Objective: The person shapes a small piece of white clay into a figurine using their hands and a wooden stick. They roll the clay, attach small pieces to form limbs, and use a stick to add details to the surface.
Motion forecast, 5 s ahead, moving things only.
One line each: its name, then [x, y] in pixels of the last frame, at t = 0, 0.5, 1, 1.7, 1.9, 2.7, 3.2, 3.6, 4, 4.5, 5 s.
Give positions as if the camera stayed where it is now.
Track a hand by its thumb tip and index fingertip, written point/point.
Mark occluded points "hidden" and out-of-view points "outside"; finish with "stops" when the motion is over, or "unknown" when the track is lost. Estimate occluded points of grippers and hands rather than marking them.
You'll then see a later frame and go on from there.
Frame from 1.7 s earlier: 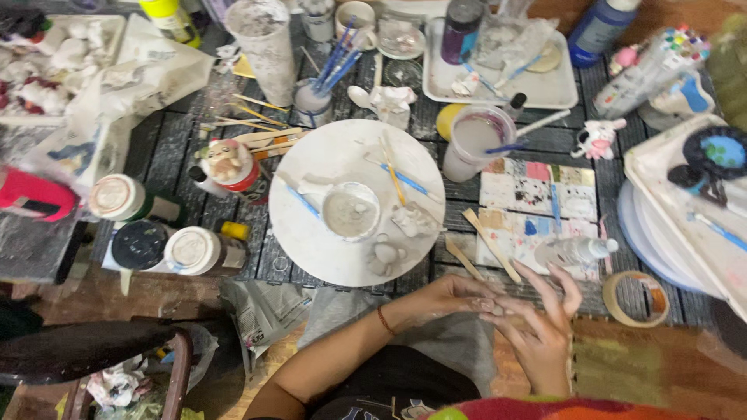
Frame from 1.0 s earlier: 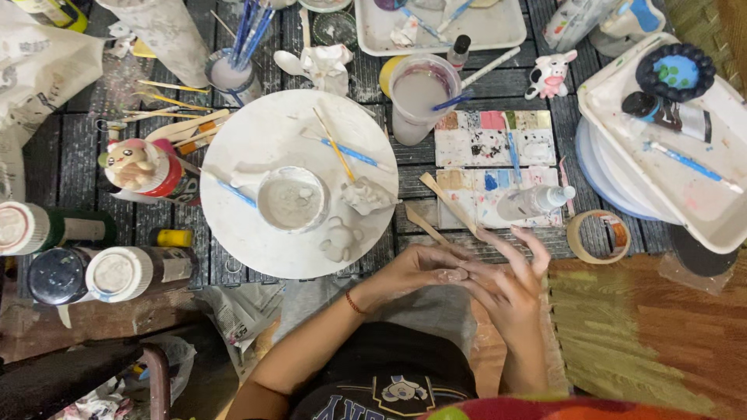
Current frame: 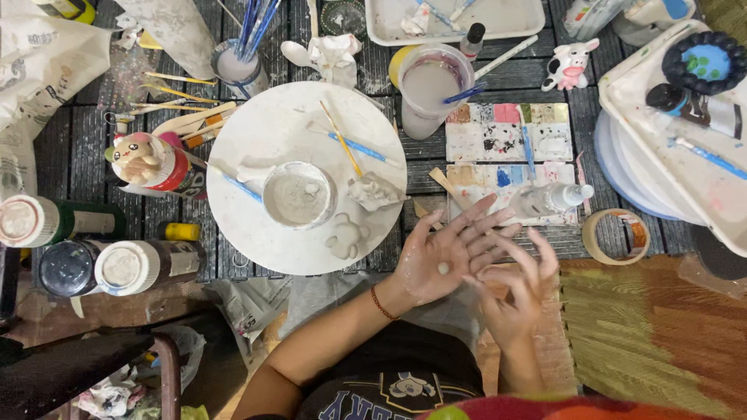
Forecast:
small white clay piece: [444, 268] [430, 268] [424, 264] [423, 264] [427, 275] [451, 269] [466, 265] [465, 278] [464, 273] [464, 274] [464, 280]
left hand: [439, 208]/[492, 200] [425, 213]/[472, 199] [416, 205]/[462, 195] [408, 204]/[464, 191] [414, 207]/[469, 196] [430, 216]/[476, 206] [458, 261]/[474, 261] [454, 275]/[468, 268] [452, 272]/[470, 264] [452, 275]/[468, 263] [452, 288]/[467, 275]
right hand: [462, 273]/[482, 274] [479, 243]/[485, 244] [437, 181]/[458, 180] [426, 294]/[430, 268] [429, 289]/[434, 270] [443, 278]/[456, 269] [458, 275]/[476, 258] [458, 281]/[468, 268] [458, 276]/[469, 266] [463, 283]/[467, 266] [464, 287]/[470, 274]

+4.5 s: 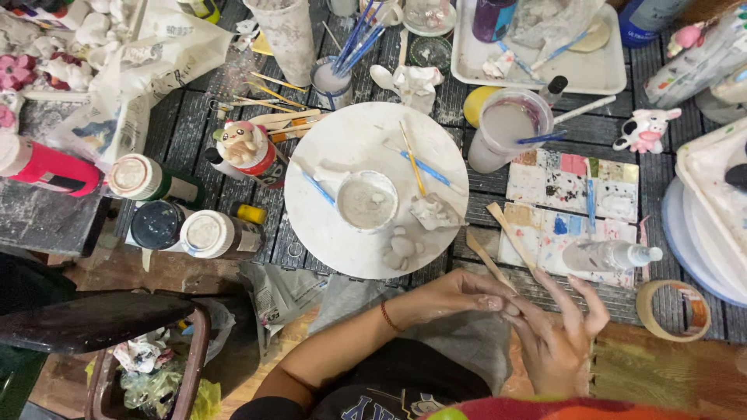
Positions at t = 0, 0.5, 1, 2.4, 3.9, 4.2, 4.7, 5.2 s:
left hand: [495, 306]/[512, 298] [496, 318]/[513, 309] [502, 322]/[511, 312] [493, 319]/[509, 311] [493, 312]/[510, 297] [500, 310]/[512, 299] stops
right hand: [507, 316]/[516, 299] [506, 321]/[517, 308] [511, 322]/[522, 313] [505, 328]/[512, 309] [501, 311]/[508, 300] [503, 311]/[513, 302] [504, 311]/[512, 299] [498, 305]/[509, 292]

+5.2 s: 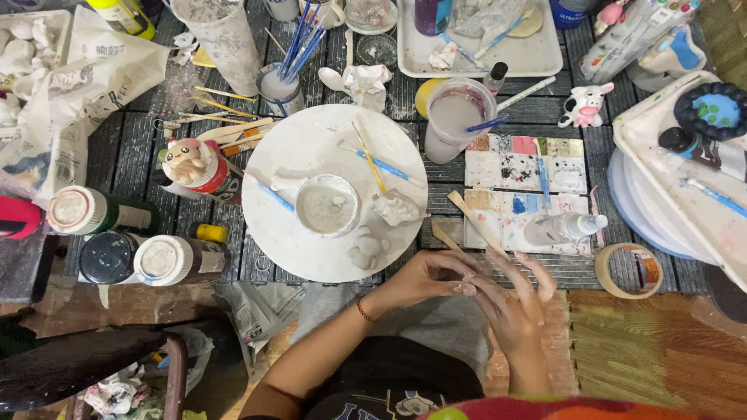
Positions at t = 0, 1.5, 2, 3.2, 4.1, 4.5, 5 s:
small white clay piece: [466, 286] [426, 287] [413, 285] [439, 276] [421, 267] [416, 265] [400, 260]
left hand: [466, 291]/[476, 279] [357, 318]/[341, 292] [371, 301]/[366, 267] [390, 294]/[384, 272] [387, 298]/[383, 276] [384, 295]/[380, 274] [382, 295]/[377, 276]
right hand: [466, 288]/[473, 273] [421, 287]/[429, 280] [407, 284]/[421, 275] [430, 278]/[441, 269] [414, 277]/[430, 266] [415, 270]/[426, 262] [405, 268]/[412, 254]

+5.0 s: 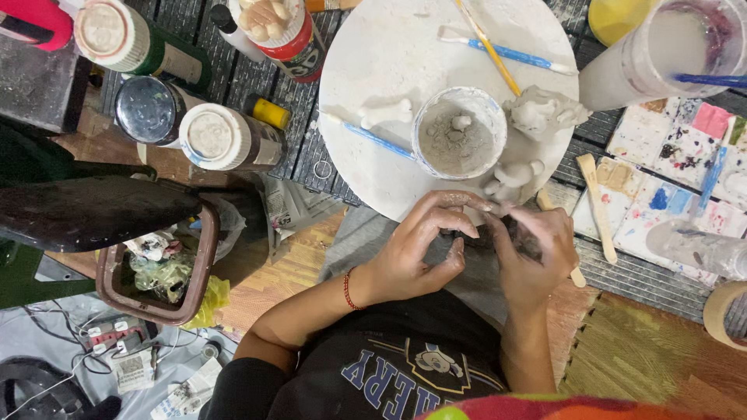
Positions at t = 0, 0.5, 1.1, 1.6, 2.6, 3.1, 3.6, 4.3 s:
small white clay piece: [496, 211] [495, 211] [490, 211] [425, 212] stops
yellow sculpting tool: [490, 48] [490, 48] [490, 48] [490, 48] [479, 1] [511, 241] [474, 258] [461, 259]
left hand: [463, 247]/[473, 229] [462, 242]/[471, 223] [465, 244]/[472, 217] [416, 231]/[413, 207] [421, 229]/[421, 210] [418, 225]/[419, 204] [422, 229]/[419, 210] [425, 228]/[418, 211]
right hand: [488, 217]/[509, 207] [488, 215]/[517, 217] [488, 222]/[509, 214] [440, 241]/[470, 229] [498, 54]/[518, 40] [534, 243]/[540, 247] [488, 282]/[491, 266] [471, 279]/[473, 263]

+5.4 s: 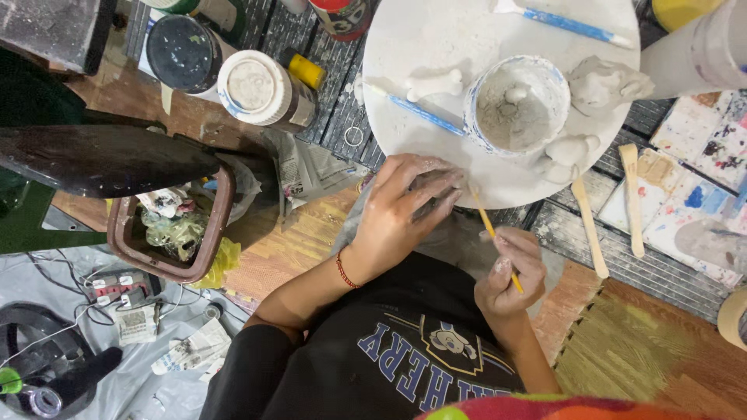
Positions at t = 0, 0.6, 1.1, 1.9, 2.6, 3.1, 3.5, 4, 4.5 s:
small white clay piece: [462, 184] [437, 200] [502, 240] [593, 280] [605, 262] [599, 260] [610, 239] [603, 257] [595, 262]
yellow sculpting tool: [496, 237] [481, 193] [521, 190] stops
clear spray bottle: [714, 245] [714, 245] [714, 245] [714, 245] [744, 243] [606, 312] [596, 325] outside outside
left hand: [454, 197]/[457, 175] [438, 211]/[444, 194] [482, 247]/[499, 237] [578, 286]/[598, 273] [590, 252]/[604, 252] [596, 250]/[614, 242] [596, 236]/[623, 235] [591, 249]/[607, 251] [591, 262]/[600, 261]
right hand: [504, 258]/[509, 243] [468, 218]/[495, 204] [495, 250]/[506, 244] [581, 279]/[608, 274] [722, 236]/outside [579, 299]/[631, 299] [561, 303]/[605, 302] [742, 289]/outside [707, 222]/outside

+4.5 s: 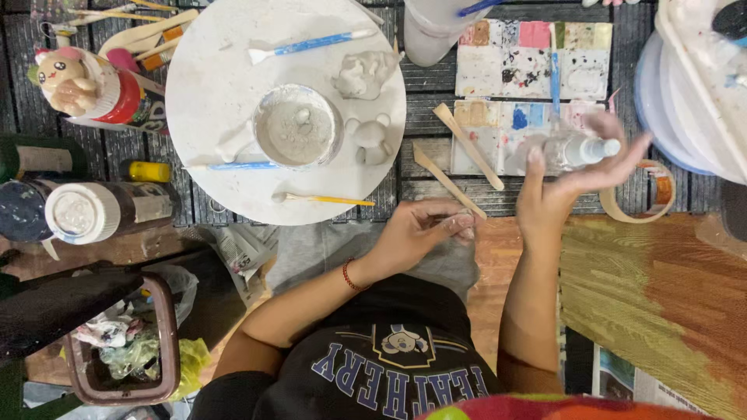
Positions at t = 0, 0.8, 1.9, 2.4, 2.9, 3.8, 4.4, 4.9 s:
small white clay piece: [470, 222] [481, 230] [493, 221] [478, 208] [483, 217] [481, 207] [472, 216] hidden
clear spray bottle: [568, 152] [586, 159] stops
left hand: [464, 224]/[477, 218] [469, 244]/[489, 240] [478, 224]/[499, 221] [466, 212]/[482, 207] [474, 225]/[493, 207] [464, 200]/[488, 194] [474, 221]/[486, 210] [477, 218]/[500, 199]
right hand: [539, 145]/[645, 144] [468, 247]/[484, 231] [496, 221]/[503, 195] [470, 233]/[490, 197] [483, 231]/[486, 215] [481, 220]/[484, 197] [475, 229]/[458, 201] [456, 216]/[484, 148]

